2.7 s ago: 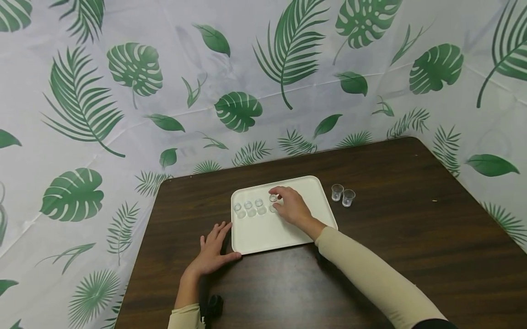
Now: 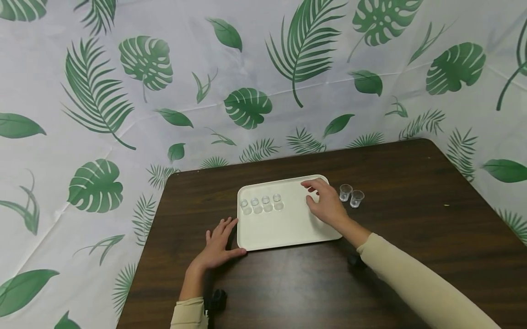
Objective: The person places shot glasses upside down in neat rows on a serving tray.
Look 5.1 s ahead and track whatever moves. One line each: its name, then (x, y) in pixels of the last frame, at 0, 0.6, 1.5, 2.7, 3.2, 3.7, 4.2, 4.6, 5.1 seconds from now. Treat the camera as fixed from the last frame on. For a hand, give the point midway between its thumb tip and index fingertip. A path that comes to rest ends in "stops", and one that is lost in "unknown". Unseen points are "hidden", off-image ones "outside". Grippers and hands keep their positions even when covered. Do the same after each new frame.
clear shot glass: (357, 198) (357, 198) (357, 198) (357, 198) (358, 199) (361, 197) (366, 194) (366, 188) (361, 182)
right hand: (307, 190) (350, 183) (359, 197) (357, 202) (359, 202) (363, 200) (368, 198) (370, 192) (364, 185)

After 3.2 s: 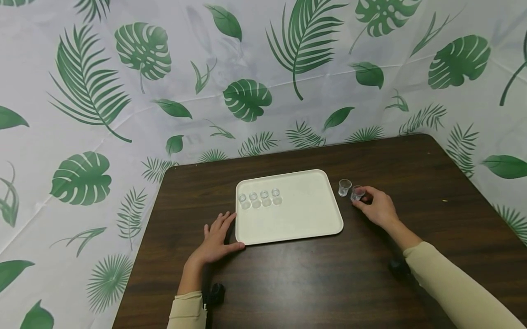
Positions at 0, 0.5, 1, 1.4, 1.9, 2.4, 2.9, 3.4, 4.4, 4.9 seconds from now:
clear shot glass: (357, 194) (361, 192) (366, 190) (366, 183) (361, 177) (344, 172) (325, 178) (308, 191) (289, 196) (288, 196)
right hand: (358, 197) (363, 196) (368, 193) (369, 187) (364, 180) (350, 174) (331, 176) (310, 183) (290, 192) (289, 194)

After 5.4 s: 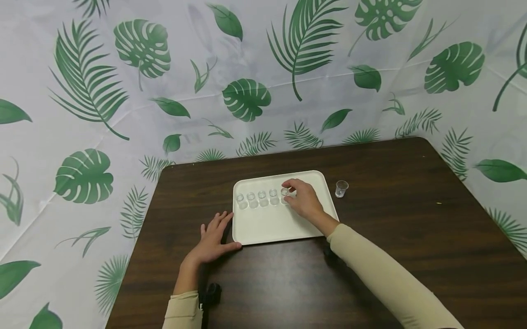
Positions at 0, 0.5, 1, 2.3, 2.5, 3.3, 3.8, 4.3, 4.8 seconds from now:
right hand: (286, 191) (287, 190) (289, 188) (348, 183) (349, 187) (344, 193) (343, 192) (345, 192) (349, 190)

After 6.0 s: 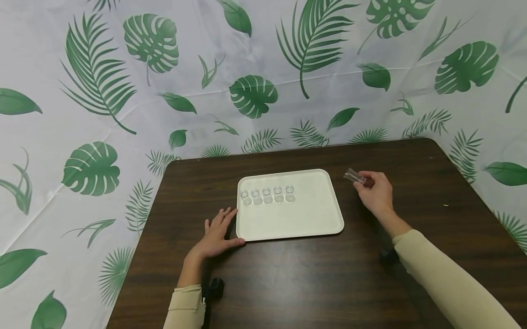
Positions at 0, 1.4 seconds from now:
clear shot glass: (355, 176) (302, 193)
right hand: (360, 179) (304, 186)

